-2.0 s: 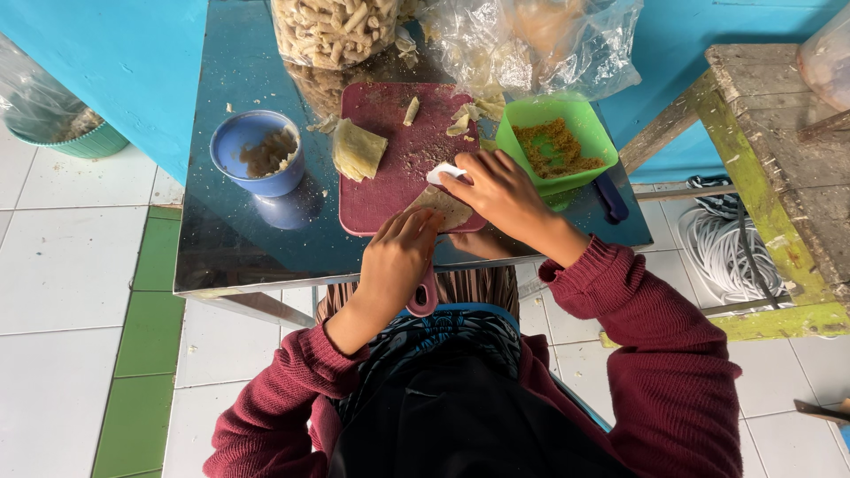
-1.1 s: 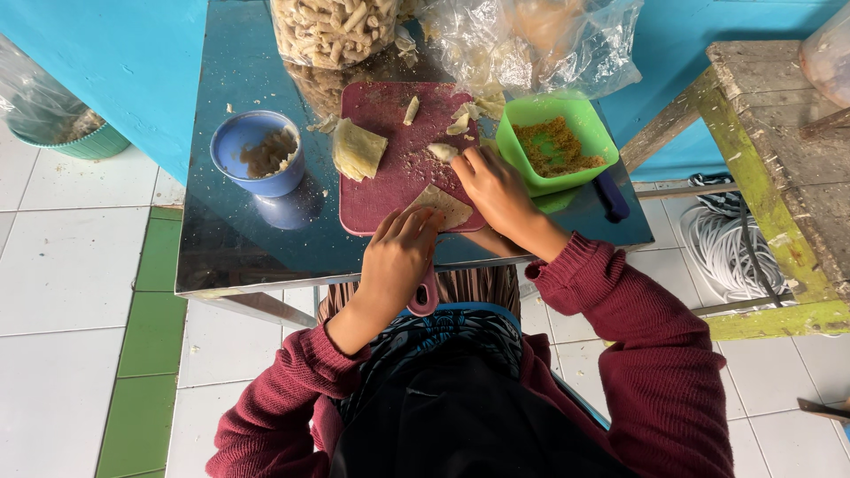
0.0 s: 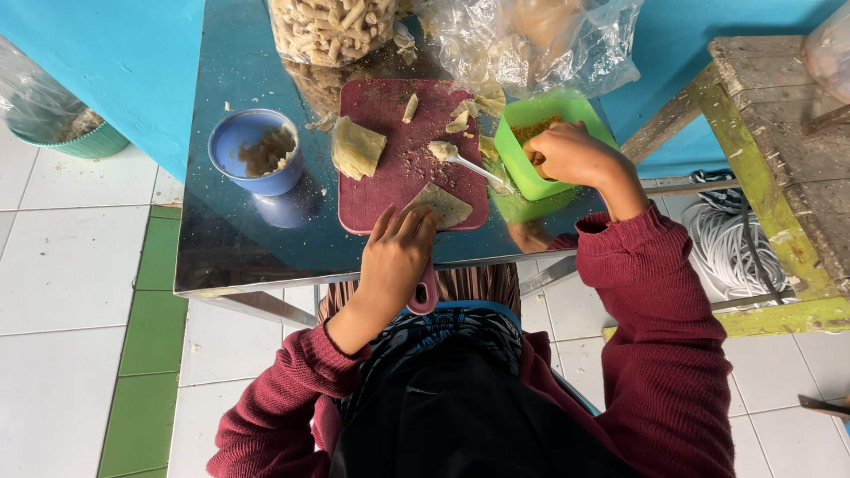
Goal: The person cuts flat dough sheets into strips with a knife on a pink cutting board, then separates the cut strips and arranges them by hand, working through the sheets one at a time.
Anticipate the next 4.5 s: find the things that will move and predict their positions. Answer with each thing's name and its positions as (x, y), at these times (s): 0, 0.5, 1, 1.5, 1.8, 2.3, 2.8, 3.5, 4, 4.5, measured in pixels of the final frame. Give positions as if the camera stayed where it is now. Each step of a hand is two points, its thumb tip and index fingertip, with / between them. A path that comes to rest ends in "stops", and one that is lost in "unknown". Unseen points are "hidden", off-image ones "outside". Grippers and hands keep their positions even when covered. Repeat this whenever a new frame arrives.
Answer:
thin dough wrapper: (441, 207) (442, 206) (435, 208) (435, 208) (426, 212) (422, 206) (419, 203) (423, 199) (440, 205) (434, 203)
left hand: (427, 232)/(433, 217) (429, 234)/(435, 216) (407, 222)/(402, 206) (412, 224)/(398, 209) (415, 226)/(397, 208) (431, 222)/(395, 209) (415, 221)/(390, 210) (417, 213)/(401, 203) (426, 211)/(417, 198) (427, 215)/(425, 210)
right hand: (545, 171)/(531, 164) (547, 151)/(545, 147) (514, 133)/(516, 132) (440, 204)/(441, 199) (435, 213)/(432, 203) (436, 210)/(431, 203) (432, 210)/(427, 204) (430, 216)/(427, 205) (463, 203)/(468, 194) (447, 204)/(453, 193)

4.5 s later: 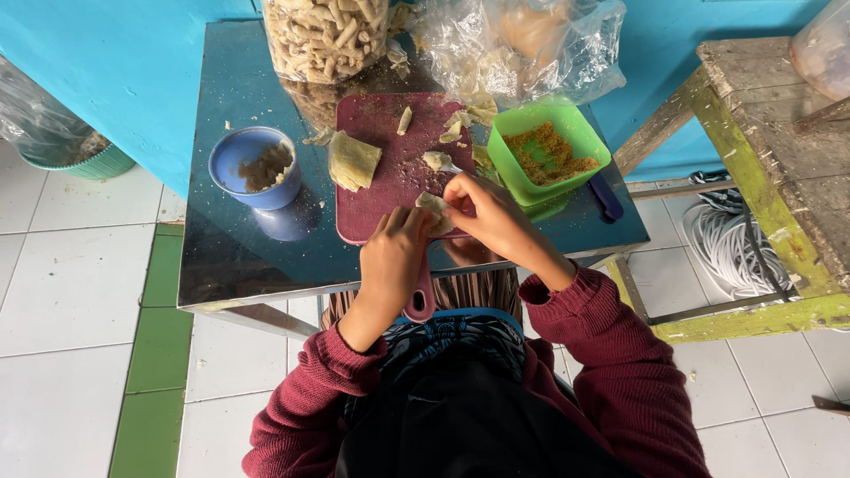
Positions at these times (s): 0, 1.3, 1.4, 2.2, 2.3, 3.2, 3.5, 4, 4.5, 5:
thin dough wrapper: (433, 212) (429, 213) (430, 213) (427, 209) (429, 207) (428, 204) (428, 201) (426, 201) (422, 197) (420, 193)
left hand: (426, 225)/(424, 220) (418, 240)/(420, 226) (417, 237)/(421, 222) (424, 221)/(418, 215) (424, 220)/(419, 215) (423, 211)/(417, 208) (421, 211)/(418, 208) (416, 206)/(413, 202) (413, 205)/(415, 195) (376, 186)/(384, 157)
right hand: (446, 213)/(452, 202) (443, 239)/(439, 225) (439, 247)/(439, 226) (439, 221)/(440, 217) (438, 224)/(439, 218) (438, 220)/(438, 212) (434, 241)/(439, 213) (440, 211)/(438, 204) (438, 206)/(434, 194) (436, 204)/(426, 191)

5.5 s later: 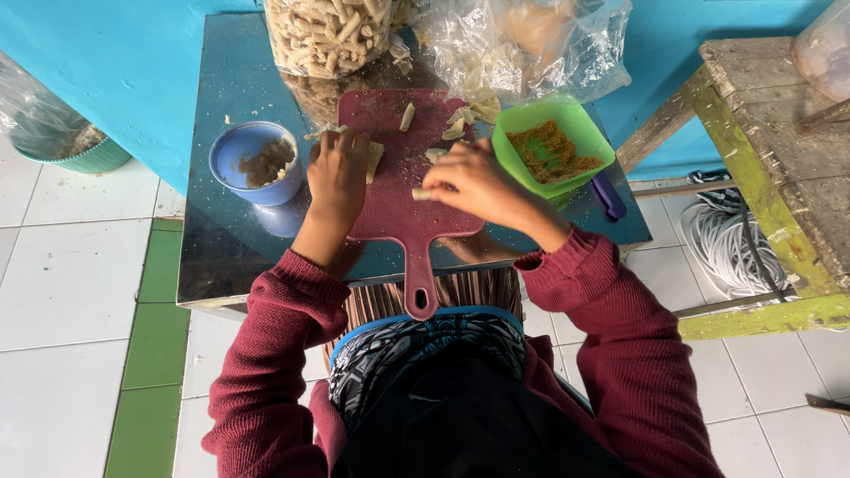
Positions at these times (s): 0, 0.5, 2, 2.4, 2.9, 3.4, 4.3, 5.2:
white plastic spoon: (438, 157) hidden (441, 184) (437, 186) (440, 184) (441, 169) (455, 169) (455, 169)
thin dough wrapper: (425, 194) (412, 127) stops
thin dough wrapper: hidden (371, 164) (433, 211) stops
left hand: (355, 156)/(365, 133) (363, 138)/(358, 135) (417, 226)/(413, 211) (416, 223)/(412, 213) (417, 223)/(412, 213) (415, 223)/(413, 211) (415, 223)/(410, 212) (401, 221)/(403, 209)
right hand: (427, 192)/(433, 187) (417, 152)/(417, 144) (461, 191)/(438, 187) (453, 201)/(436, 187) (458, 200)/(434, 191) (450, 185)/(430, 177) (536, 134)/(540, 137) (541, 167)/(528, 164)

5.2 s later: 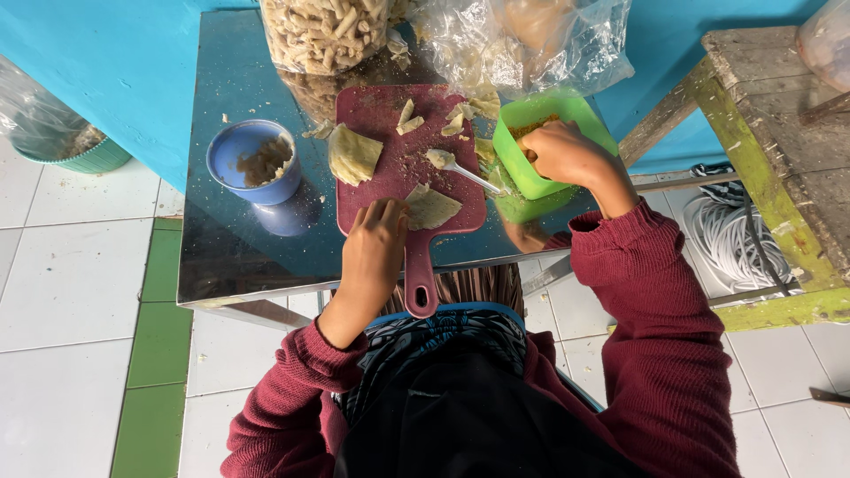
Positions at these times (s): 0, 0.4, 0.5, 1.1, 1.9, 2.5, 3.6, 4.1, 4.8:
left hand: (402, 218)/(403, 206) (400, 217)/(402, 208) (400, 216)/(402, 210) (415, 222)/(404, 205) (425, 215)/(400, 205) (407, 212)/(397, 195) (426, 213)/(416, 197) (427, 216)/(417, 197) (415, 225)/(414, 213)
right hand: (541, 162)/(528, 158) (545, 140)/(544, 136) (542, 136)/(541, 133) (427, 217)/(422, 206) (427, 211)/(425, 204) (431, 209)/(422, 203) (452, 201)/(458, 192) (436, 203)/(433, 198) (439, 221)/(434, 214)

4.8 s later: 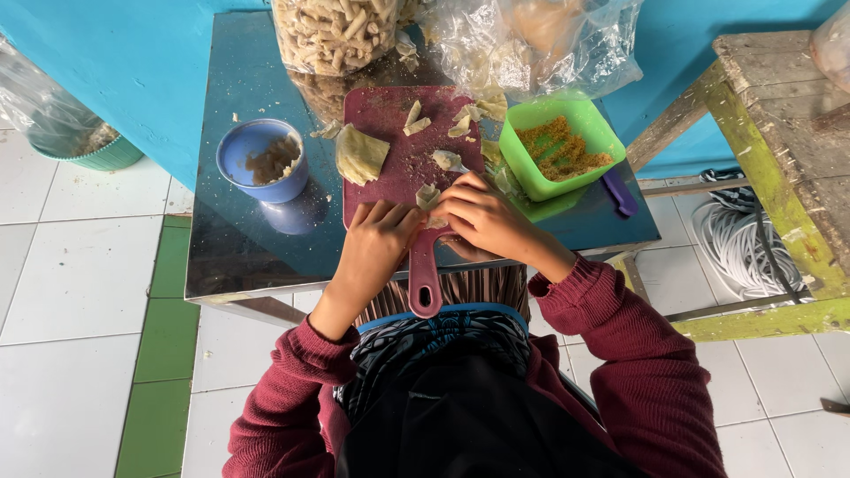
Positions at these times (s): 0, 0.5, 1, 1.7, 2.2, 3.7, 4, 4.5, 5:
white plastic spoon: (461, 167) (461, 167) (461, 167) (461, 167) (461, 167) (461, 167) (459, 168) (456, 169) (445, 187)
thin dough wrapper: (430, 207) (430, 201) (430, 196) (426, 191) (428, 190) (424, 143) (421, 135) stops
thin dough wrapper: hidden hidden hidden hidden hidden (369, 149) (411, 186) (437, 210) (438, 213)
left hand: (421, 225)/(420, 213) (427, 208)/(418, 201) (422, 214)/(423, 202) (428, 197)/(423, 179) (414, 202)/(418, 190) (361, 143)/(353, 148) (416, 191)/(403, 190) (436, 229)/(435, 220) (434, 243)/(441, 222)
right hand: (445, 223)/(440, 215) (438, 208)/(438, 202) (445, 237)/(444, 213) (439, 209)/(437, 192) (439, 196)/(438, 186) (428, 146)/(427, 128) (418, 191)/(417, 177) (466, 181)/(464, 162) (465, 190)/(447, 188)

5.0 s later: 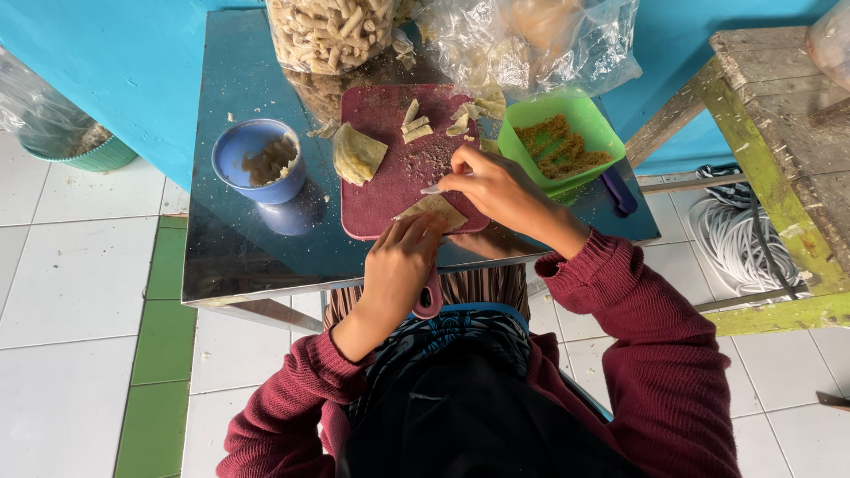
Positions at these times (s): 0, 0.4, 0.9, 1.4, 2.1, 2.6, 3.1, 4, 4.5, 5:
white plastic spoon: (444, 186) (446, 185) (450, 187) (447, 185) (460, 172) stops
left hand: (432, 242)/(440, 221) (431, 242)/(438, 222) (433, 242)/(438, 221) (431, 242)/(439, 220) (413, 217)/(396, 207) (423, 215)/(401, 204) (412, 218)/(392, 216) (415, 226)/(389, 215) (416, 226)/(393, 218) (424, 217)/(418, 193)
right hand: (463, 189)/(445, 186) (463, 198)/(455, 187) (461, 213)/(450, 192) (459, 221)/(444, 192) (500, 153)/(505, 152) (544, 173)/(555, 175) (545, 157)/(539, 157) (429, 224)/(426, 214) (441, 211)/(442, 205) (454, 214)/(460, 203)

